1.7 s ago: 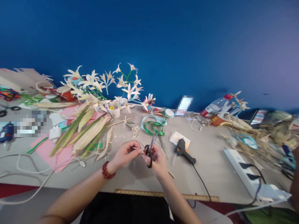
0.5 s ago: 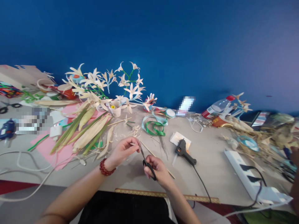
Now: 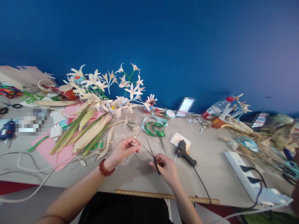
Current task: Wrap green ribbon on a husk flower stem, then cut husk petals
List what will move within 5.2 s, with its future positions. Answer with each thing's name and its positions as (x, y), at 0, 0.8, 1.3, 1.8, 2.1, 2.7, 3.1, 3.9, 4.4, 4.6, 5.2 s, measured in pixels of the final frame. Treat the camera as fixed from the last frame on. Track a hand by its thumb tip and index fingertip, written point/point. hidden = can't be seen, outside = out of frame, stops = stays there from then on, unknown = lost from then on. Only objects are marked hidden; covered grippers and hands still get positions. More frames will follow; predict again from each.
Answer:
black-handled scissors: (154, 159) (155, 152) (155, 154) (154, 158) stops
small corn husk petal: (135, 145) (139, 150) (138, 151) (141, 146) (140, 149) (139, 148) (140, 146) (141, 142) (143, 143) (143, 144) (141, 145)
left hand: (139, 147)/(138, 149) (139, 145)/(140, 150) (139, 147)/(137, 150) (140, 147)/(139, 152) (139, 148)/(139, 153) (138, 148)/(138, 152) (132, 143)/(133, 145) (136, 145)/(139, 143) (135, 142)/(136, 146) (141, 146)/(141, 148) (137, 145)/(138, 148)
right hand: (150, 162)/(157, 166) (159, 155)/(162, 155) (141, 153)/(137, 154) (144, 145)/(142, 145) (144, 149)/(141, 150) (142, 148)/(141, 150) (147, 147)/(147, 150) (147, 146)/(146, 149) (149, 144)/(149, 147) (146, 146)/(146, 149) (150, 143)/(149, 144)

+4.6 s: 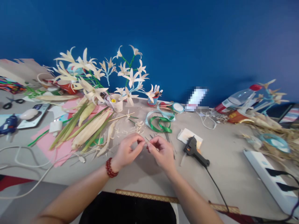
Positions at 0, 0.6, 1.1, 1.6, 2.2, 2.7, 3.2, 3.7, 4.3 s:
right hand: (149, 143)/(150, 146) (154, 140)/(153, 140) (154, 140)/(153, 142) (149, 144)/(147, 145) (147, 145)/(147, 147) (147, 146)/(147, 147) (145, 144)/(145, 146) (149, 140)/(151, 144) (158, 149)/(159, 149)

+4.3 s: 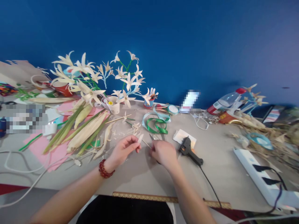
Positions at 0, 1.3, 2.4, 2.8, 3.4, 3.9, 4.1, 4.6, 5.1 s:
small corn husk petal: (140, 139) (141, 149) (143, 150) (139, 143) (141, 144) (140, 151) (141, 145) (141, 148) (139, 144)
long wooden stick: (149, 146) (138, 147) (160, 157) (144, 152) (139, 143) (145, 157) (171, 159) (144, 154) (143, 150)
left hand: (139, 143)/(138, 145) (139, 152)/(139, 154) (137, 150)/(137, 153) (135, 146)/(133, 146) (136, 147)/(136, 148) (138, 151)/(138, 153) (137, 148)/(135, 150) (138, 150)/(138, 152) (135, 148)/(135, 149)
right hand: (155, 150)/(155, 150) (141, 150)/(145, 165) (154, 144)/(162, 160) (142, 151)/(144, 157) (141, 148)/(142, 154) (141, 149)/(147, 165) (165, 138)/(167, 157) (141, 149)/(147, 164) (139, 150)/(140, 158)

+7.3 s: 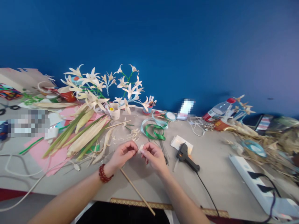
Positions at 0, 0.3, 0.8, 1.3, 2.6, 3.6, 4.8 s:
small corn husk petal: (140, 149) (144, 142) hidden hidden hidden hidden hidden
long wooden stick: (136, 190) (136, 190) (136, 190) (133, 171) (137, 170) hidden hidden
long pale corn husk strip: (107, 141) (107, 141) (107, 141) hidden (114, 143) (133, 157) (134, 159)
left hand: (137, 150)/(137, 151) (125, 140)/(126, 140) (124, 139)/(125, 139) (105, 129)/(106, 128) (108, 152)/(108, 155) (131, 161)/(128, 166) (130, 163)/(128, 169)
right hand: (142, 149)/(144, 152) (144, 144)/(145, 146) (145, 142)/(145, 143) (135, 169)/(135, 168) (133, 160)/(131, 161) (134, 165)/(135, 166) (133, 165)/(136, 168)

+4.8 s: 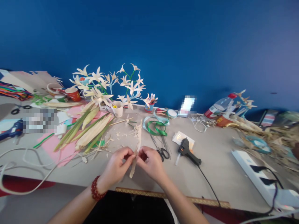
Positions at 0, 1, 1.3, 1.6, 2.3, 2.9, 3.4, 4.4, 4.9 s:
long pale corn husk strip: (137, 151) (157, 145) (147, 147) (144, 155) (142, 154) (135, 151) (135, 150) (118, 132) (126, 128)
left hand: (133, 155)/(132, 160) (96, 133)/(97, 129) (134, 164)/(146, 162) (137, 156)/(140, 158) (137, 156)/(135, 158) (128, 141)/(133, 143) (132, 149)/(133, 146) (125, 138)/(123, 140) (131, 133)/(129, 134)
right hand: (136, 157)/(139, 160) (153, 149)/(154, 153) (143, 151)/(144, 154) (140, 154)/(139, 161) (151, 148)/(151, 154) (146, 151)/(146, 155) (149, 151)/(149, 154) (154, 153)/(154, 152) (165, 154)/(167, 155)

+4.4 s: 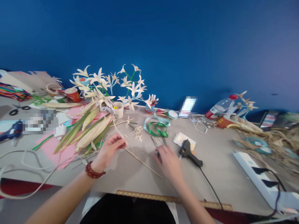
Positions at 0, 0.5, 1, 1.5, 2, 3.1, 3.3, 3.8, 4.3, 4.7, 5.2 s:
black-handled scissors: (158, 151) (160, 151) (154, 153) (144, 147) (146, 147) (154, 159) (153, 159) (150, 156) (147, 152) (148, 152) (152, 154)
long pale corn husk strip: (120, 134) (127, 130) (128, 127) (130, 129) (131, 130) (136, 134) (135, 134) (135, 135) (138, 137) (137, 137) (140, 139)
left hand: (126, 140)/(124, 142) (132, 135)/(130, 135) (133, 128)/(131, 128) (136, 130)/(133, 132) (137, 132)/(136, 133) (144, 138)/(142, 141) (144, 138)/(142, 141) (142, 137)/(140, 139) (140, 137)/(138, 139) (141, 138)/(139, 139) (146, 148)/(146, 139)
right hand: (155, 155)/(155, 154) (167, 156)/(169, 157) (152, 155)/(156, 156) (143, 150)/(144, 152) (145, 149)/(146, 152) (151, 161)/(156, 166) (150, 162)/(154, 164) (149, 158)/(148, 162) (147, 155)/(142, 160) (147, 154)/(146, 161) (149, 157)/(152, 159)

